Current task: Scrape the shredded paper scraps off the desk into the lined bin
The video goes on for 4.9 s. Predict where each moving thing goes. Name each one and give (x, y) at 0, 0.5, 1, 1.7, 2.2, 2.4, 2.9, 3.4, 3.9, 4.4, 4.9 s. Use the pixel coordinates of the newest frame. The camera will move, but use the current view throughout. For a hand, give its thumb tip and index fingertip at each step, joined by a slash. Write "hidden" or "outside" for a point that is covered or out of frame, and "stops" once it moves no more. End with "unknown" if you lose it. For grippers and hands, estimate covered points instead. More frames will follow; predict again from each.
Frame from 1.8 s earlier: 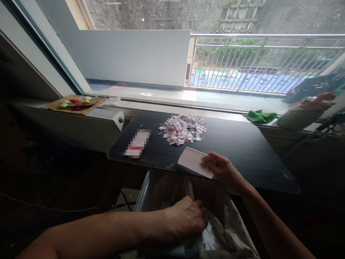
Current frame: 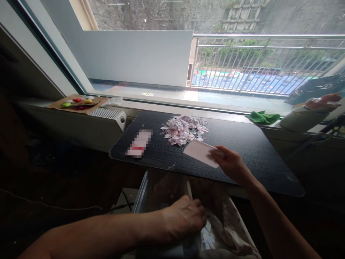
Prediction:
pale pink scraper card: (202, 153) (206, 141) (206, 148) (193, 162) (197, 160) (198, 145) (195, 148) (199, 150) (198, 152) (205, 159) (213, 167)
clear plastic bin: (161, 201) (149, 198) (150, 197) (160, 198) (161, 199) (158, 200) (157, 202) (156, 202) (155, 203) (146, 202) (147, 200)
fabric-lined bin: (220, 224) (206, 213) (210, 213) (218, 219) (219, 217) (216, 216) (215, 216) (216, 216) (215, 217) (207, 212) (208, 211)
left hand: (198, 223)/(197, 222) (184, 215)/(182, 216) (186, 216)/(185, 216) (197, 220)/(195, 221) (197, 224)/(198, 222) (195, 219)/(195, 221) (196, 222)/(193, 223) (195, 220)/(195, 220) (195, 221)/(194, 222) (184, 211)/(184, 212) (185, 211)/(185, 212)
right hand: (210, 154)/(208, 153) (214, 143)/(210, 140) (212, 146)/(210, 145) (201, 161)/(198, 161) (204, 160)/(201, 159) (206, 146)/(202, 143) (202, 148)/(199, 146) (204, 150)/(202, 149) (205, 152)/(203, 152) (210, 157)/(209, 160) (218, 165)/(216, 167)

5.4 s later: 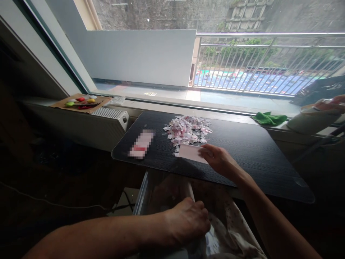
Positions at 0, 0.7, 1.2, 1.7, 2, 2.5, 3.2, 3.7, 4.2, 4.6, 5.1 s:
pale pink scraper card: (194, 153) (207, 157) (198, 162) (211, 164) (216, 169) (210, 155) (198, 165) (196, 165) (195, 153) (196, 153) (194, 156)
clear plastic bin: (162, 204) (161, 203) (161, 204) (153, 205) (151, 205) (160, 205) stops
fabric-lined bin: (223, 226) (225, 228) (226, 230) (219, 227) (216, 225) (223, 228) (223, 226) (224, 226) (224, 224) stops
left hand: (199, 229)/(200, 228) (201, 230)/(201, 230) (203, 232)/(204, 230) (194, 223)/(194, 225) (191, 221)/(191, 224) (200, 227)/(199, 229) (201, 230)/(201, 230) stops
right hand: (202, 153)/(200, 155) (213, 157)/(212, 159) (206, 161)/(205, 163) (218, 163)/(216, 164) (223, 168)/(221, 170) (217, 155)/(215, 155) (205, 163)/(204, 166) (203, 164)/(203, 165) (201, 154)/(200, 153) stops

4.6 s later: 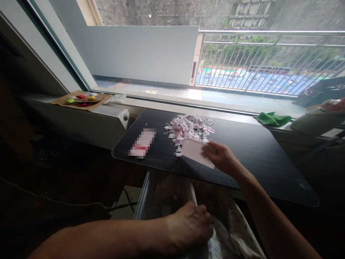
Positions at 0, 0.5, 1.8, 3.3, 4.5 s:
pale pink scraper card: (198, 153) (196, 156) (192, 157) (199, 162) (196, 162)
clear plastic bin: (164, 204) (163, 205) (163, 205) (145, 204) (137, 202)
fabric-lined bin: (225, 227) (224, 225) (224, 224) (207, 220) (198, 208)
left hand: (203, 233)/(203, 232) (203, 231)/(201, 231) (201, 230)/(201, 229) (182, 216)/(182, 218) (172, 206)/(174, 209)
right hand: (204, 153)/(204, 153) (204, 153)/(202, 153) (198, 155)/(196, 155) (207, 161)/(204, 160) (201, 160)/(200, 162)

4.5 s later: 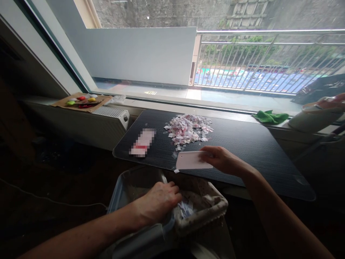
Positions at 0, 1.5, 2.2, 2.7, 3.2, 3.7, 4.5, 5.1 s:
pale pink scraper card: (195, 160) (190, 157) (190, 155) (190, 156) (183, 167) (195, 149) (200, 149) (193, 151)
clear plastic bin: (137, 200) (166, 200) stops
fabric-lined bin: (197, 205) (224, 220) (225, 220) (224, 220) (223, 220) (223, 220) (224, 221) (224, 222)
left hand: (172, 203)/(174, 206) (201, 227)/(200, 228) (201, 223)/(199, 225) (202, 224)/(199, 226) (201, 223)/(199, 226) (201, 224)/(198, 225) (201, 225)/(199, 226) (200, 227)/(199, 227)
right hand: (199, 158)/(198, 161) (196, 155)/(196, 157) (197, 153)/(196, 153) (197, 155)/(195, 153) (190, 164)/(189, 164) (203, 148)/(201, 148) (206, 148)/(203, 148) (202, 149)/(199, 149)

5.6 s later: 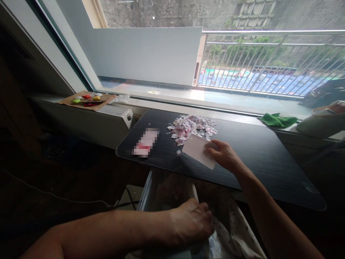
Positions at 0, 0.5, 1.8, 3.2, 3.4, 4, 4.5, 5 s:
pale pink scraper card: (200, 151) (197, 151) (188, 156) (204, 152) (203, 151) (205, 154) (199, 160) (201, 158)
right hand: (207, 150)/(204, 149) (203, 149)/(201, 148) (196, 154)/(194, 152) (211, 153)/(209, 150) (209, 152)/(207, 150) (211, 154)/(210, 151) (206, 158)/(204, 156) (208, 157)/(206, 155)

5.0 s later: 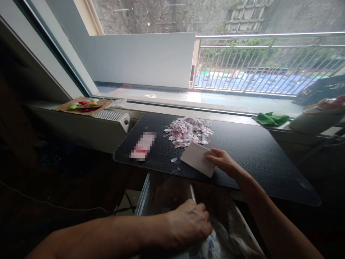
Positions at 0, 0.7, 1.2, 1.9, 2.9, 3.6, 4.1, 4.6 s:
pale pink scraper card: (198, 160) (196, 162) (193, 159) (193, 164) (200, 147) (207, 148) (211, 151) (216, 153)
right hand: (205, 158)/(203, 156) (202, 161)/(200, 160) (199, 156)/(198, 155) (202, 161)/(199, 159) (206, 147)/(203, 147) (213, 147)/(211, 147) (216, 150)/(214, 150) (221, 152)/(220, 152)

